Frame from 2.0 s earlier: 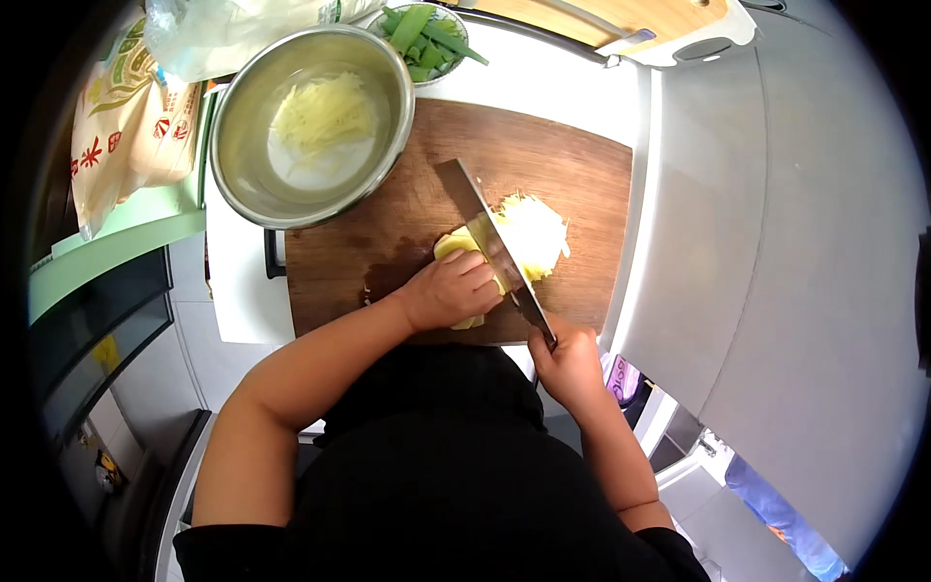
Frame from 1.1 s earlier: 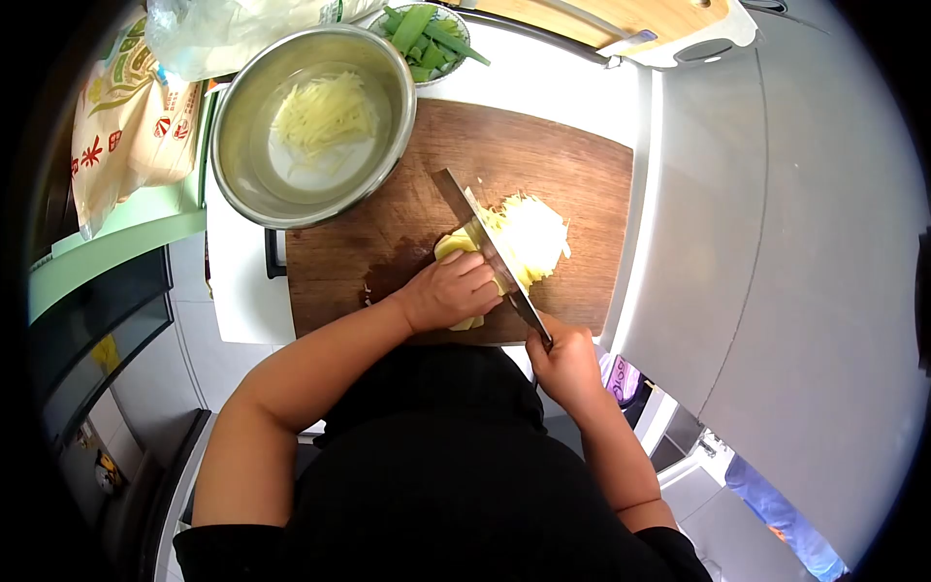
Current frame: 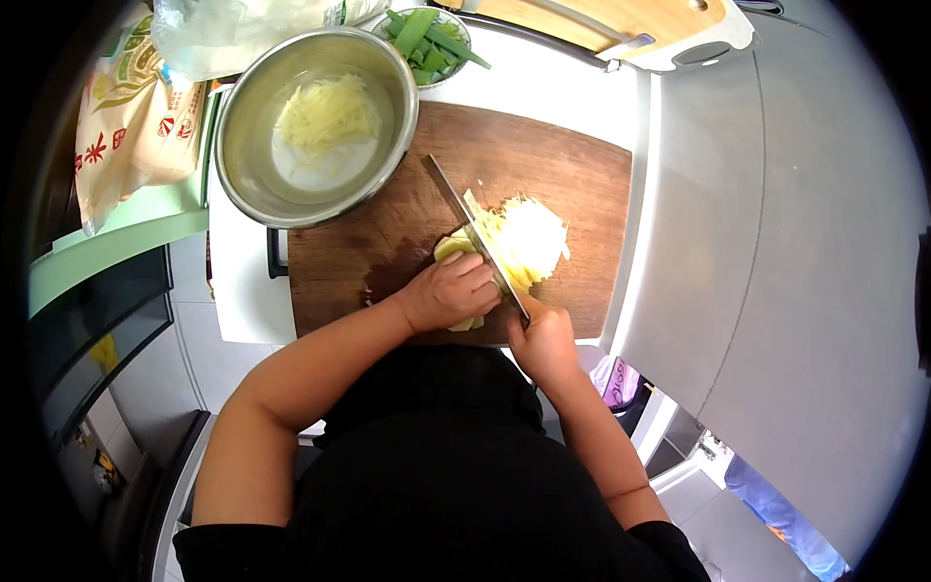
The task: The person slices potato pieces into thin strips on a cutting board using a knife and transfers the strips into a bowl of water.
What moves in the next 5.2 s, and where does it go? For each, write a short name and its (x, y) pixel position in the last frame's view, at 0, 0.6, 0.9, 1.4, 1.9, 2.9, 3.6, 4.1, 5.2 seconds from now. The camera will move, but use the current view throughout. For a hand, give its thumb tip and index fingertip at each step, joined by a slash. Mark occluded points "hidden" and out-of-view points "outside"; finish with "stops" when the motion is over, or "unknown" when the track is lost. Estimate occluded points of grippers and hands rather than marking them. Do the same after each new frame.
steel cleaver with wooden handle: (477, 236) (485, 247) (496, 251) (476, 246) (484, 254) (471, 234) (485, 252) (471, 241) (487, 231)
right hand: (508, 316)/(508, 292) (526, 334)/(519, 306) (535, 332)/(536, 333) (518, 322)/(512, 300) (525, 339)/(519, 310) (507, 316)/(503, 294) (528, 335)/(523, 319) (511, 320)/(507, 300) (513, 315)/(512, 308)

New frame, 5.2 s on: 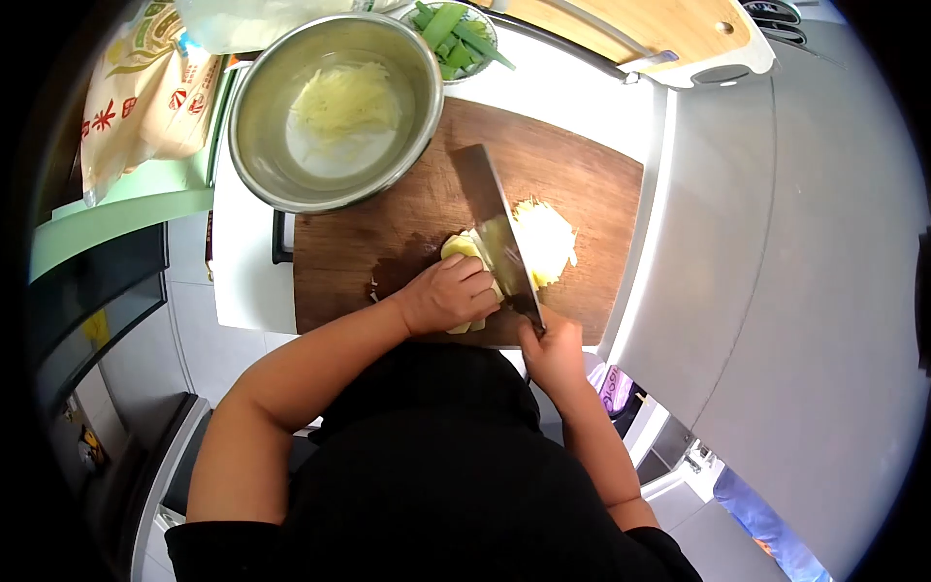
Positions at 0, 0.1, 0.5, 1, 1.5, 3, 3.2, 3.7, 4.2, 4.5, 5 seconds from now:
steel cleaver with wooden handle: (500, 233) (508, 242) (494, 254) (494, 253) (476, 242) (489, 233) (492, 252) (473, 237) (488, 258) (487, 237) (485, 253)
right hand: (520, 318)/(520, 312) (533, 329)/(535, 329) (529, 335)/(522, 316) (533, 338)/(532, 336) (513, 318)/(510, 298) (518, 317)/(515, 302) (530, 342)/(529, 340) (509, 316)/(506, 294) (525, 338)/(520, 326) (513, 320)/(511, 303) (523, 334)/(525, 333)

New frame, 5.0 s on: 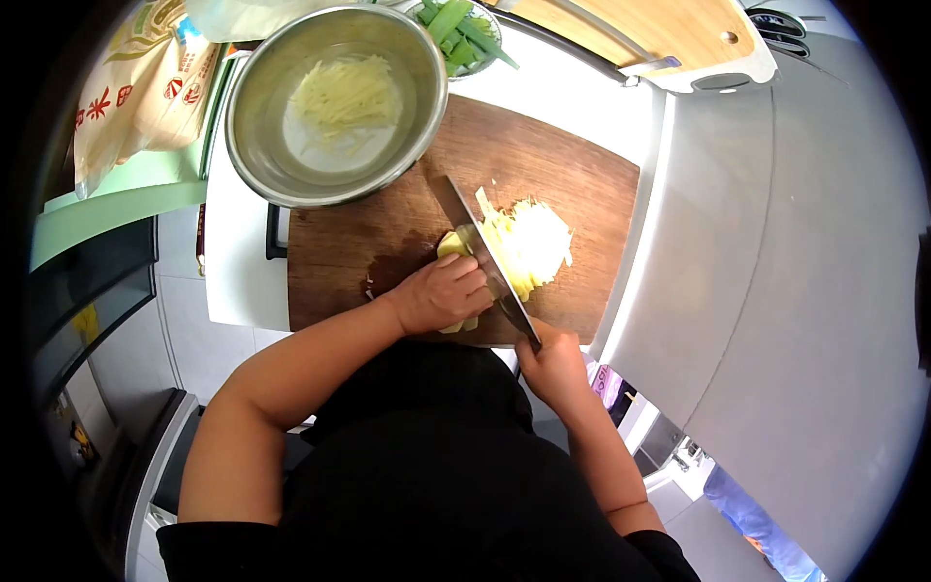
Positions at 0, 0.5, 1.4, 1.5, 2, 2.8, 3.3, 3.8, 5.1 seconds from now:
steel cleaver with wooden handle: (482, 252) (509, 241) (541, 250) (546, 272) (482, 309) (434, 231) (608, 254) (528, 244) (427, 277)
small bunch of potato strips: hidden hidden hidden (538, 259) (473, 287) (347, 101) (350, 89) (345, 111) (345, 111)
left hand: (480, 304)/(477, 300) (464, 295)/(458, 277) (461, 319)/(468, 310) (457, 323)/(464, 316) (485, 367)/(542, 239) (340, 68)/(356, 46) (349, 79)/(370, 53) (351, 101)/(372, 79) (361, 18)/(382, 9)
right hand: (519, 334)/(521, 333) (519, 331)/(517, 333) (555, 344)/(556, 322) (559, 345)/(566, 322) (563, 323)/(567, 305) (570, 287)/(567, 267) (611, 347)/(620, 348) (605, 343)/(615, 333) (580, 299)/(583, 293)

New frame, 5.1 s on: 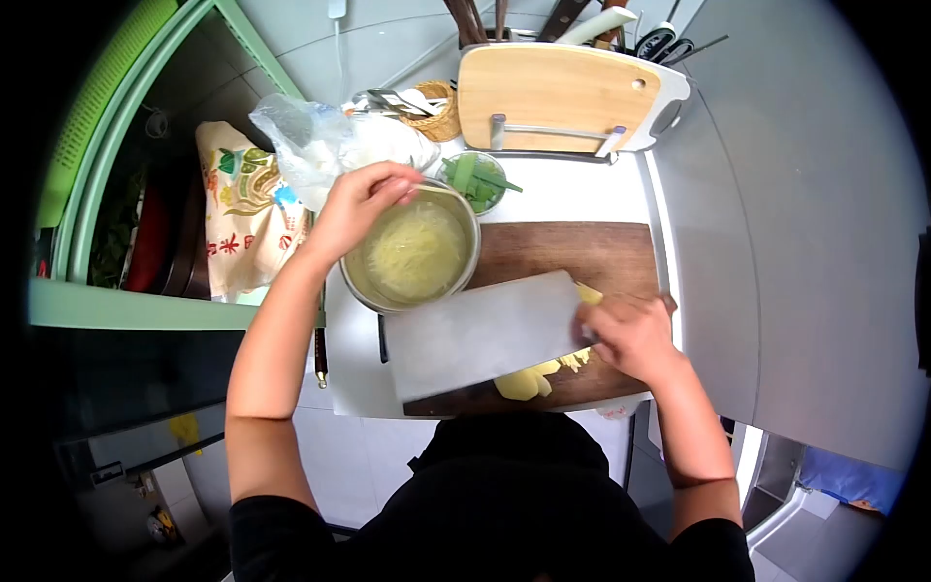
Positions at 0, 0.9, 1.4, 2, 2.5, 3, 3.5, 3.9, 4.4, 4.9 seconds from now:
steel cleaver with wooden handle: (489, 335) (636, 333) (596, 322) (569, 265) (496, 237) (482, 243) (502, 237) (570, 230) (602, 335) (559, 328)
pile of thin potato strips: (582, 327) (582, 323) (583, 321) (562, 266) (413, 246) (422, 253) stops
left hand: (412, 195)/(421, 187) (548, 347)/(595, 290) (559, 359)/(599, 310) (545, 327)/(588, 266) (408, 268)/(402, 227) (484, 293)/(482, 231) (412, 231)/(409, 212) (403, 234)/(397, 222) (528, 320)/(537, 281) (527, 330)/(531, 308)
right hand: (594, 326)/(588, 318) (635, 378)/(634, 387) (594, 365)/(590, 377) (580, 333)/(578, 345) (522, 306)/(529, 319) (509, 320)/(512, 325) (538, 315)/(536, 315) (597, 319)/(596, 321) (613, 387)/(616, 398) (575, 379)/(578, 385)

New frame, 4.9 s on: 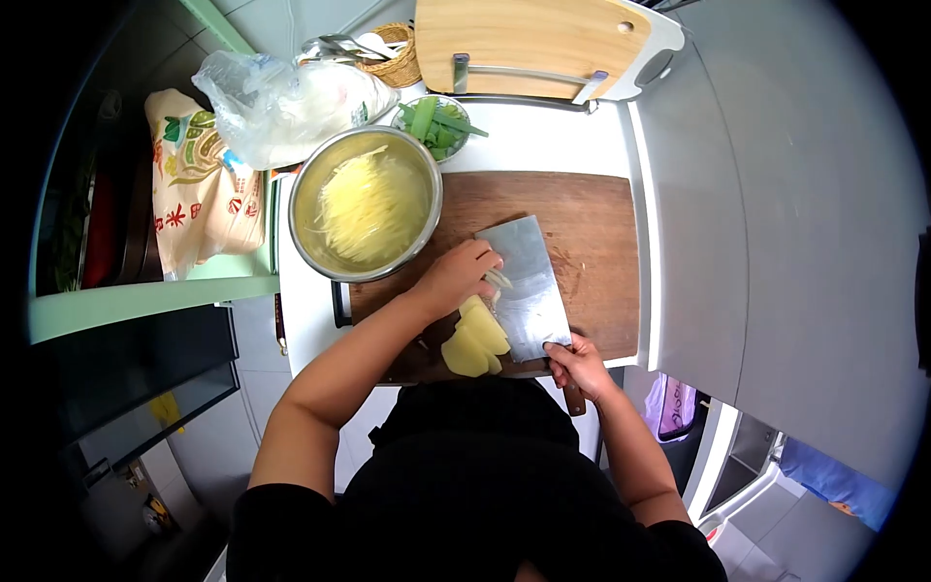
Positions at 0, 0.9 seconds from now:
steel cleaver with wooden handle: (527, 288) (519, 210)
left hand: (490, 291)/(494, 267) (370, 215)/(374, 188)
right hand: (543, 345)/(547, 351) (548, 293)/(551, 304)

